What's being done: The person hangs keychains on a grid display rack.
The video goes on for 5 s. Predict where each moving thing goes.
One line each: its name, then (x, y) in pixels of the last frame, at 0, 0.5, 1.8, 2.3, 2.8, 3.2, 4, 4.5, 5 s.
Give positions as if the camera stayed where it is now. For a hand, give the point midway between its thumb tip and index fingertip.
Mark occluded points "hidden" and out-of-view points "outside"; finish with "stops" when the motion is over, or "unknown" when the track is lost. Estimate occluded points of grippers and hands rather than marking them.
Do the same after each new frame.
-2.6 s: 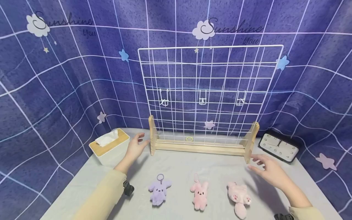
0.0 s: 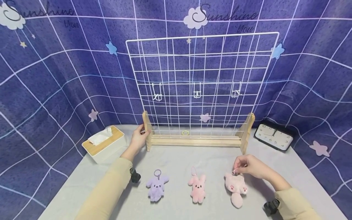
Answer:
pale pink cat plush keychain: (235, 186) (235, 183) (227, 141) (231, 127) (236, 118) (237, 113) (239, 110) (236, 109) (234, 109)
right hand: (232, 171) (231, 165) (228, 127) (233, 112) (238, 101) (239, 94) (238, 92) stops

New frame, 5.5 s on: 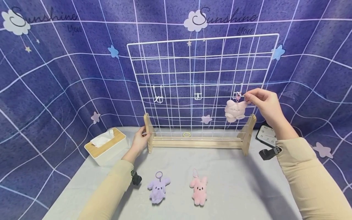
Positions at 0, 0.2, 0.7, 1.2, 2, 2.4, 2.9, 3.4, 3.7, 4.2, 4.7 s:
right hand: (241, 96) (240, 99) (228, 120) (210, 141) (193, 166) stops

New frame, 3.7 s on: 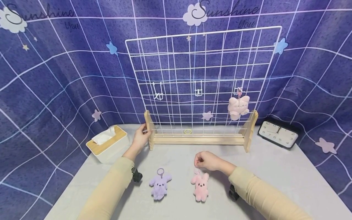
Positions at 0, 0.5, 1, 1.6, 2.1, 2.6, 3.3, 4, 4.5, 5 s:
pink bunny plush keychain: (201, 186) (201, 186) (201, 186) (201, 187) (200, 179) (197, 169) (195, 155) (195, 142) (197, 130) (198, 120)
right hand: (193, 166) (193, 164) (193, 164) (194, 162) (193, 155) (191, 148) (190, 137) (191, 121) (193, 109) (195, 98)

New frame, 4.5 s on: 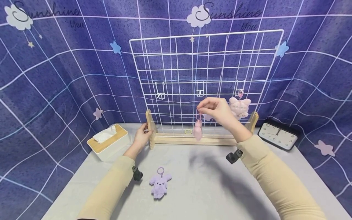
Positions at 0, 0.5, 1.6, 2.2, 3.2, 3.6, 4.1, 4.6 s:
pink bunny plush keychain: (198, 130) (200, 120) (200, 114) stops
right hand: (195, 109) (197, 98) (199, 92) (200, 92) (201, 92) (200, 97) (198, 109) (184, 130)

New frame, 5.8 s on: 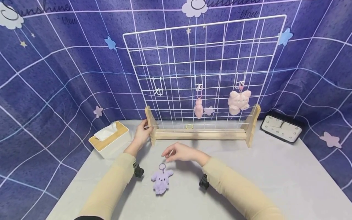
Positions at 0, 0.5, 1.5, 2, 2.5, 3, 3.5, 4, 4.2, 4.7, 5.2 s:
purple bunny plush keychain: (161, 182) (161, 182) (161, 182) (161, 181) (161, 182) (161, 182) (163, 173) (164, 160) (163, 156) (161, 147) (158, 133)
right hand: (160, 159) (160, 165) (160, 167) (160, 167) (161, 167) (159, 162) (158, 156) (159, 147) (158, 143) (156, 132) (153, 116)

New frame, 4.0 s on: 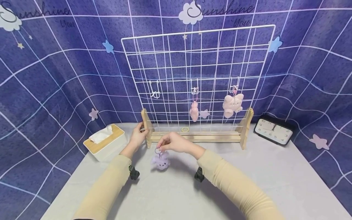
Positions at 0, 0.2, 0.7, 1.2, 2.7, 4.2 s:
purple bunny plush keychain: (161, 162) (160, 158) (157, 149) (154, 135) (151, 115) (156, 109)
right hand: (155, 149) (155, 145) (153, 134) (150, 118) (151, 98) (155, 97)

